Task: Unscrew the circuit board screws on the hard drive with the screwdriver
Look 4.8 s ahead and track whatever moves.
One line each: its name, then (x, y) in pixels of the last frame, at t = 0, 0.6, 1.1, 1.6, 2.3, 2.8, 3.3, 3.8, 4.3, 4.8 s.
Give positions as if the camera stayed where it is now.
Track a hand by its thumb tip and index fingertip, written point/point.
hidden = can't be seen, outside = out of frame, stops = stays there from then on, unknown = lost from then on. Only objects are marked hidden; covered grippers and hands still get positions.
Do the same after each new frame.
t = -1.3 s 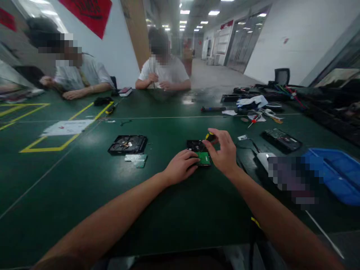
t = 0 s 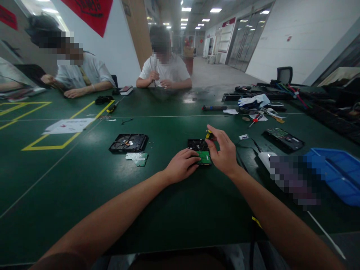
right hand: (209, 140)/(206, 126) (207, 140)/(210, 129) (207, 139)/(206, 127) (208, 136)/(202, 126) (203, 131)/(198, 125) (206, 136)/(205, 131) (209, 133)/(204, 130) (205, 131)/(202, 129) (210, 133)/(201, 131) (207, 132)/(204, 129)

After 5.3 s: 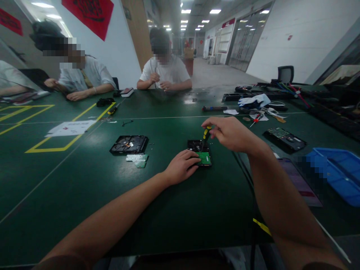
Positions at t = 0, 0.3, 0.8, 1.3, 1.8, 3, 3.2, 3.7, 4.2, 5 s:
right hand: (212, 130)/(201, 128) (208, 132)/(202, 130) (207, 129)/(202, 131) (206, 132)/(204, 132) (211, 132)/(202, 131) (205, 132)/(202, 130) (210, 131)/(202, 131) (206, 131)/(206, 130) (207, 132)/(202, 133) (209, 132)/(201, 131)

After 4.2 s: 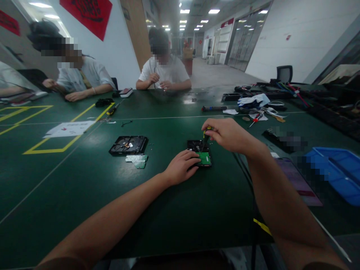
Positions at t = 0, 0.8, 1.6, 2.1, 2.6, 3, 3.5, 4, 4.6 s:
right hand: (207, 132)/(202, 133) (209, 132)/(200, 130) (208, 132)/(201, 130) (201, 135)/(205, 133) (205, 134)/(202, 133) (202, 136)/(202, 134) (203, 138)/(209, 135) (208, 134)/(202, 132) (203, 134)/(209, 133)

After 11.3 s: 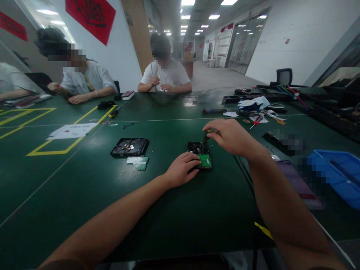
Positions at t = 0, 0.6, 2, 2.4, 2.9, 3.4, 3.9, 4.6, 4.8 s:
right hand: (209, 133)/(202, 132) (207, 133)/(209, 131) (209, 135)/(204, 132) (205, 135)/(209, 133) (207, 137)/(206, 134) (208, 133)/(204, 132) (206, 134)/(205, 133) (207, 135)/(210, 134) (210, 134)/(206, 133)

